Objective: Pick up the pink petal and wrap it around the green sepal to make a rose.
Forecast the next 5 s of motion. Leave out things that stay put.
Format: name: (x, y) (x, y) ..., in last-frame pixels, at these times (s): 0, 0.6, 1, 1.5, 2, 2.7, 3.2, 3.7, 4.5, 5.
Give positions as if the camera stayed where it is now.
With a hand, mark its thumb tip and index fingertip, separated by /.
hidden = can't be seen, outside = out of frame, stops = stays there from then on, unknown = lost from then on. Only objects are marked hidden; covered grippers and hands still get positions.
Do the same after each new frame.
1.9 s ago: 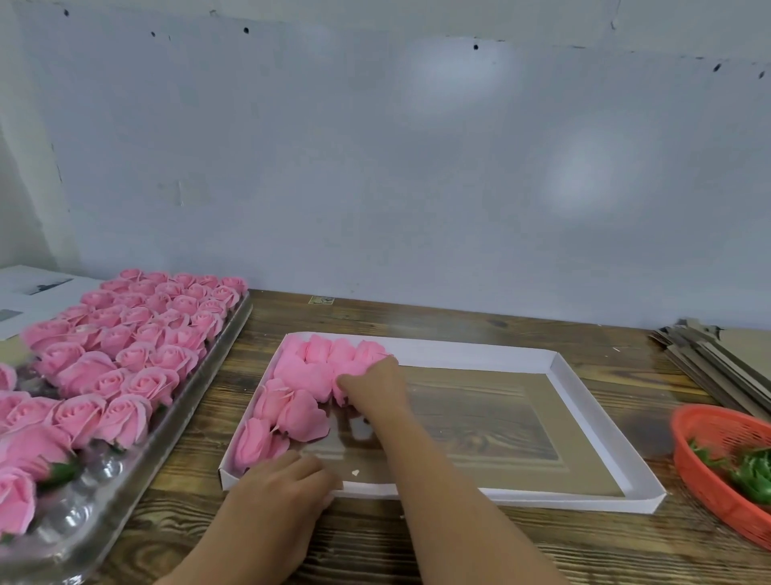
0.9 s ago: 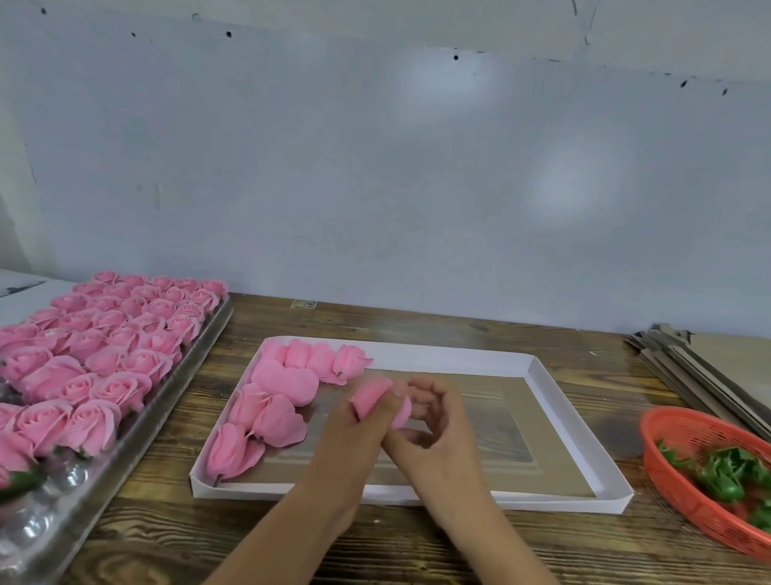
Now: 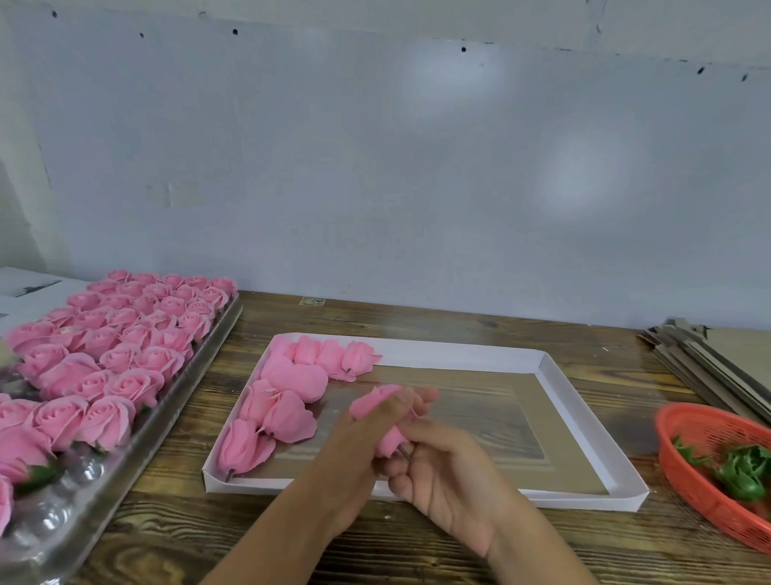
green plastic sepal: hidden hidden hidden hidden hidden hidden hidden (697, 388) (408, 400) (395, 413)
left hand: (410, 392)/(428, 397) (430, 400)/(416, 393) (417, 412)/(403, 411) (384, 387)/(385, 424) (395, 394)/(415, 386) (356, 379)/(364, 417) (358, 379)/(365, 417) (360, 381)/(368, 418) (355, 379)/(367, 414) (348, 378)/(362, 416)
right hand: (384, 427)/(375, 435) (388, 437)/(377, 435) (390, 437)/(374, 418) (385, 428)/(376, 418) (392, 420)/(384, 398) (660, 403)/(655, 397) (683, 457)/(680, 457) (680, 385)/(708, 416) (400, 407)/(399, 420) (381, 424)/(361, 387)

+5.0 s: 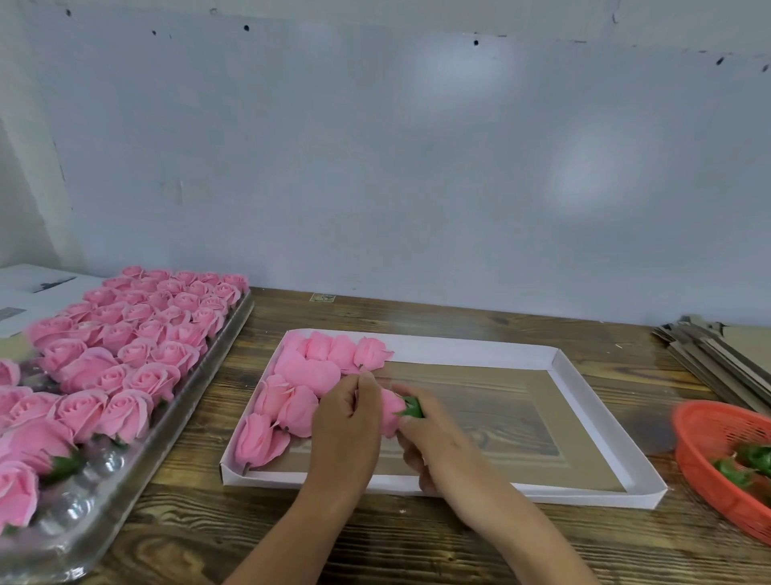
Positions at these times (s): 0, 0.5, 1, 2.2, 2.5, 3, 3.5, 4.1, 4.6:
pink rose head: (385, 411) (379, 410) (380, 410) (407, 381) (411, 398) (409, 415) (410, 410) (408, 416) (413, 408)
left hand: (362, 373)/(377, 411) (360, 378)/(378, 404) (364, 373)/(380, 410) (438, 402)/(420, 366) (438, 411)/(439, 409) (419, 383)/(430, 375) (443, 416)/(427, 363) (447, 424)/(448, 396) (441, 406)/(440, 384)
right hand: (397, 419)/(377, 381) (388, 411)/(387, 378) (390, 426)/(396, 398) (417, 406)/(406, 383) (418, 429)/(386, 416) (404, 445)/(390, 417) (401, 432)/(390, 407) (400, 436)/(385, 405) (402, 430)/(388, 402)

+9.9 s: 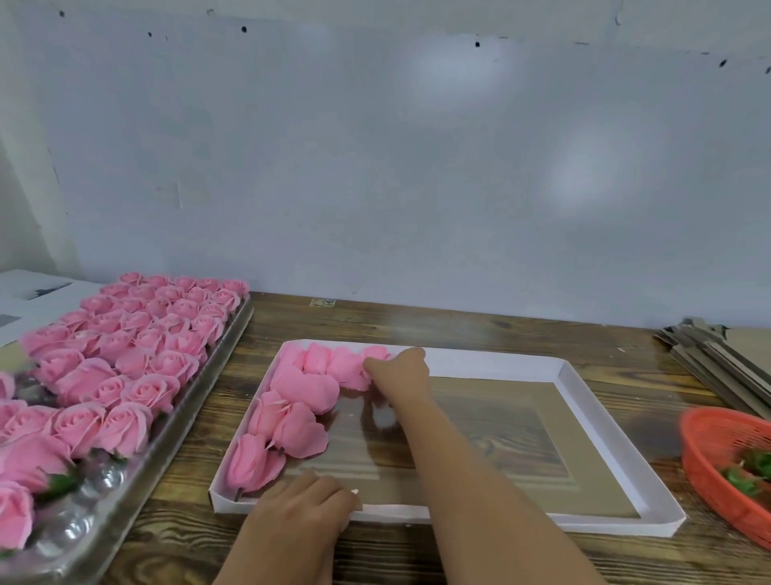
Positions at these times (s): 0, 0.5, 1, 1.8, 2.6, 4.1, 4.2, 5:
pink rose head: (376, 359) (405, 398) (416, 413) (418, 456) (414, 449) (416, 455) (417, 452) (417, 445)
left hand: (347, 559)/(355, 553) (434, 415)/(438, 418) (470, 414)/(468, 413) (429, 388)/(425, 441) (407, 400)/(420, 444) (406, 401)/(409, 442) (401, 400)/(405, 444) (403, 402)/(396, 446)
right hand: (370, 365)/(394, 364) (404, 426)/(414, 398) (420, 451)/(412, 405) (423, 435)/(390, 463) (419, 436)/(409, 437) (422, 435)/(413, 442) (415, 444)/(411, 434) (527, 392)/(518, 389)

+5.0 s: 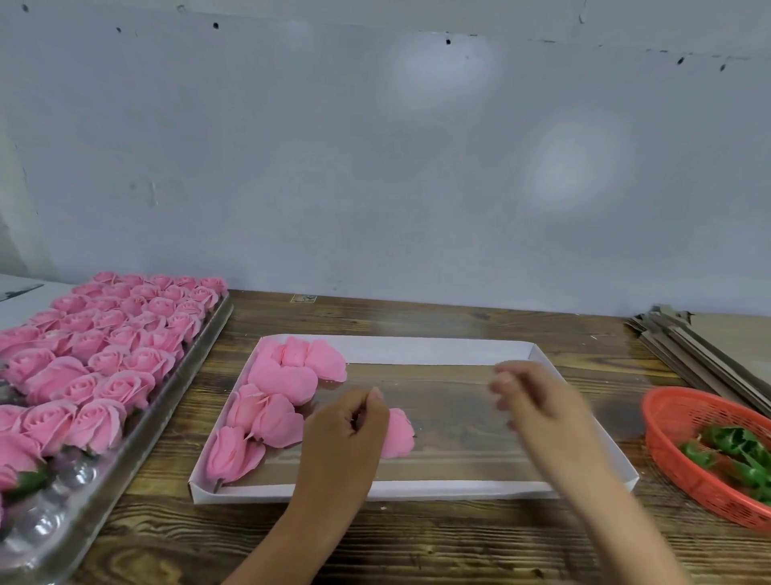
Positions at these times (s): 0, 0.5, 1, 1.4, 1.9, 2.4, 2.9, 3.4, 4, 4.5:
pink rose head: (394, 433) (397, 436) (396, 435) (396, 435) (395, 435) (389, 429) (375, 420) stops
green plastic sepal: hidden hidden hidden hidden (444, 387) (415, 421) (392, 418) (387, 416) (384, 416) (390, 410)

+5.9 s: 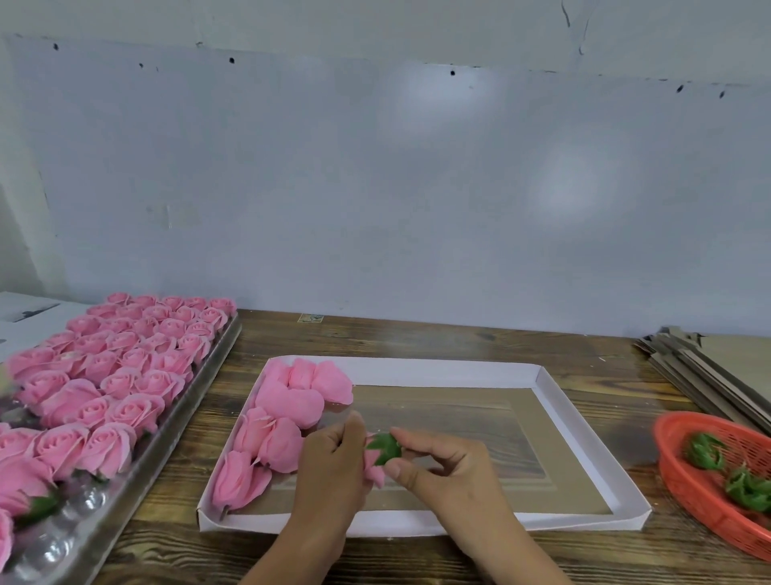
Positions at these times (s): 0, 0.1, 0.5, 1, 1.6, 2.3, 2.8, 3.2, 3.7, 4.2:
pink rose head: (372, 460) (371, 459) (374, 463) (379, 437) (396, 432) (396, 433) (419, 424) (419, 423) (406, 422) (396, 433)
green plastic sepal: (387, 447) (386, 447) (384, 449) (399, 430) (414, 431) (414, 444) (408, 445) (402, 446) (396, 447) hidden
left hand: (354, 412)/(371, 459) (353, 410)/(376, 458) (354, 409)/(386, 458) (364, 419)/(387, 448) (400, 437)/(384, 405) (416, 429)/(381, 385) (417, 445)/(396, 392) (420, 434)/(424, 410) (397, 425)/(397, 390) (436, 458)/(413, 403)
right hand: (381, 467)/(385, 434) (380, 467)/(385, 433) (383, 465)/(383, 438) (403, 446)/(400, 417) (424, 431)/(414, 423) (409, 445)/(401, 427) (397, 466)/(406, 428) (393, 459)/(403, 417) (393, 456)/(389, 422) (393, 461)/(385, 432)

